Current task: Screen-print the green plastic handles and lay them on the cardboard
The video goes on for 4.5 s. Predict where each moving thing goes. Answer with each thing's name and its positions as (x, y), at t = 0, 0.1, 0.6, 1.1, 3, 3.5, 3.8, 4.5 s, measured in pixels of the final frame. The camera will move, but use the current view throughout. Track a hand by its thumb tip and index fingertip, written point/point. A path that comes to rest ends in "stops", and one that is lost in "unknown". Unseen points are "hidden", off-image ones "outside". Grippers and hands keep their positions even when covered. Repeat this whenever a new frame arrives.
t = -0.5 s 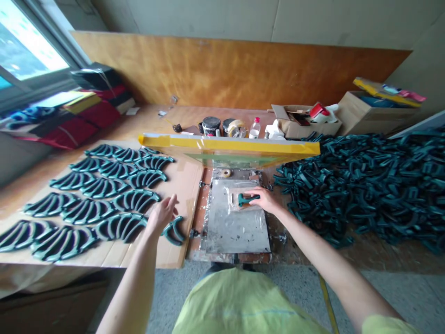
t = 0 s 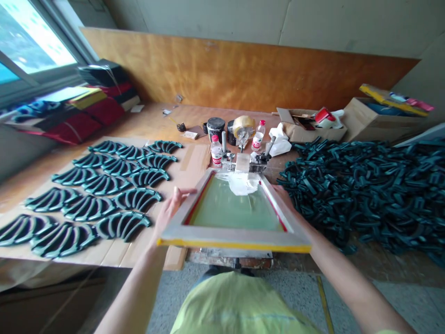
screen-printing frame with yellow edge: (234, 206) (232, 219) (234, 219) (234, 219) (237, 157) (237, 157) (236, 206) (234, 218)
small ink squeegee: hidden hidden (243, 196) (244, 206) hidden hidden hidden (247, 203)
green plastic handle: hidden hidden hidden hidden (265, 199) (244, 201) hidden hidden
left hand: (182, 190)/(195, 193) (196, 210)/(200, 207) (202, 219)/(201, 211) (202, 219)/(201, 212) (173, 217)/(169, 228) (178, 153)/(191, 161) (182, 192)/(194, 193) (202, 220)/(199, 212)
right hand: (264, 194)/(259, 188) (267, 181)/(264, 174) (249, 199)/(244, 201) (249, 206)/(241, 207) (259, 203)/(258, 194) (243, 205)/(235, 202) (270, 185)/(264, 177) (254, 203)/(247, 206)

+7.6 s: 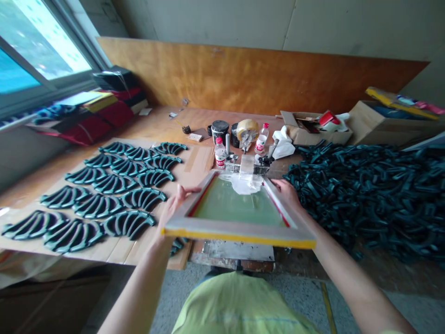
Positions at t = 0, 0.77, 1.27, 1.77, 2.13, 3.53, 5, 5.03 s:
screen-printing frame with yellow edge: (241, 203) (235, 220) (235, 220) (243, 183) (251, 167) stops
small ink squeegee: hidden (251, 199) (245, 186) hidden hidden hidden hidden hidden
nested bunch of green plastic handles: (180, 228) (180, 228) (180, 228) (180, 228) (180, 228) (180, 230) (189, 161) (191, 159)
green plastic handle: (167, 239) (167, 239) (167, 239) (167, 239) (167, 239) (166, 240) (178, 161) (181, 159)
green plastic handle: (158, 250) (158, 250) (158, 250) (158, 250) (158, 250) (157, 248) (171, 162) (173, 160)
green plastic handle: hidden hidden hidden (246, 203) (247, 202) (148, 258) (164, 164) (166, 162)
left hand: (186, 188)/(201, 191) (205, 222)/(203, 214) (204, 221)/(202, 214) (186, 170)/(199, 174) (221, 198)/(226, 205) (155, 254)/(160, 266) (194, 169)/(186, 167) (196, 166)/(188, 164)
right hand: (269, 186)/(265, 179) (255, 202)/(251, 205) (246, 193)/(242, 185) unknown

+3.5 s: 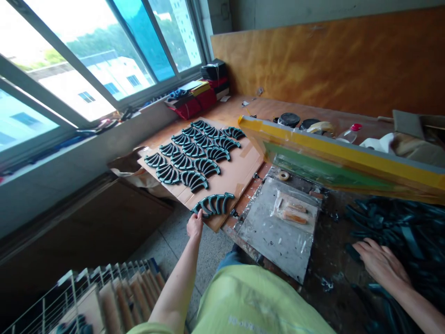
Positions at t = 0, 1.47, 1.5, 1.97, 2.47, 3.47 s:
screen-printing frame with yellow edge: (323, 167) (323, 167) (323, 167) (323, 167) (323, 167) (292, 196)
nested bunch of green plastic handles: (222, 202) (247, 147) (249, 146) (257, 139) stops
green plastic handle: (211, 204) (238, 145) (241, 144) (248, 137) stops
green plastic handle: (204, 206) (232, 145) (235, 143) (243, 137) stops
green plastic handle: (198, 210) (227, 145) (229, 143) (238, 137) stops
green plastic handle: (355, 252) hidden hidden hidden (296, 212) hidden
left hand: (202, 210)/(202, 220) (249, 156)/(242, 152) (251, 154)/(245, 150) (259, 145)/(254, 143) (257, 169)/(256, 167) (242, 160)/(253, 167)

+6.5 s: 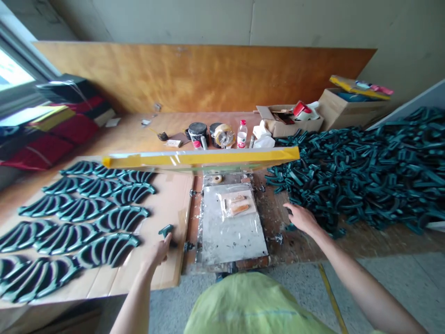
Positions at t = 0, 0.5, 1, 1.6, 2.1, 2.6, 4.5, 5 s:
screen-printing frame with yellow edge: (207, 164) (207, 164) (220, 218) (224, 223) (224, 224) (221, 196) (222, 215) (225, 223)
small ink squeegee: hidden hidden hidden (232, 202) (234, 207) hidden hidden (228, 189)
green plastic handle: (168, 234) (157, 242) stops
green plastic handle: (290, 211) (233, 204) hidden hidden hidden hidden hidden (159, 242)
left hand: (176, 234)/(168, 248) (174, 184)/(178, 186) (169, 207)/(183, 207) (193, 227)/(192, 220) (192, 226)/(191, 220) (154, 191)/(174, 189) (167, 208)/(180, 207) (193, 227)/(191, 219)
right hand: (292, 215)/(284, 208) (238, 199)/(244, 195) (252, 189)/(249, 182) (240, 200)/(235, 204) (237, 206)/(233, 208) (252, 172)/(252, 169) (251, 186)/(247, 178) (234, 193)/(231, 193)

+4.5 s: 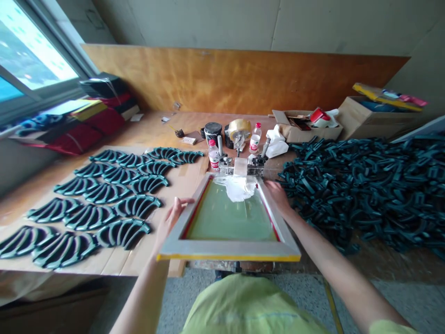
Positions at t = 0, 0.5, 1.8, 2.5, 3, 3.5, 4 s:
screen-printing frame with yellow edge: (232, 213) (233, 222) (237, 166) (243, 159) (243, 159) (236, 209) (234, 221)
green plastic handle: hidden hidden (243, 204) (159, 234) (169, 237) stops
left hand: (183, 199)/(193, 201) (202, 221)/(200, 213) (178, 166)/(189, 168) (169, 232)/(176, 241) unknown
right hand: (262, 188)/(258, 180) (244, 194)/(240, 193) (260, 193)/(259, 190) (285, 204)/(288, 206) (253, 206)/(247, 202) unknown

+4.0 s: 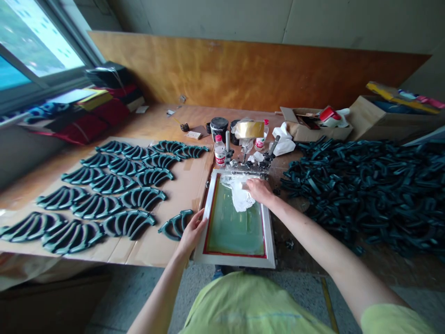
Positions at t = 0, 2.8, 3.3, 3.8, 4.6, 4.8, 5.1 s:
screen-printing frame with yellow edge: (238, 218) (240, 158) (240, 158) (241, 207) (237, 219) stops
small ink squeegee: (245, 186) hidden hidden hidden (251, 198) (247, 207) (246, 175)
green plastic handle: hidden (173, 232) (168, 234) (160, 239) stops
green plastic handle: hidden (309, 189) (253, 198) hidden hidden hidden hidden
left hand: (207, 219)/(205, 210) (177, 218)/(177, 231) (186, 176)/(190, 175) (193, 191)/(201, 193) (208, 217)/(207, 211) (208, 216)/(206, 211) (206, 213)/(204, 205)
right hand: (249, 190)/(247, 189) (312, 190)/(306, 186) (261, 200)/(255, 197) (272, 192)/(271, 188) (253, 201)/(251, 203) (252, 205)/(246, 206) (248, 181)/(244, 169)

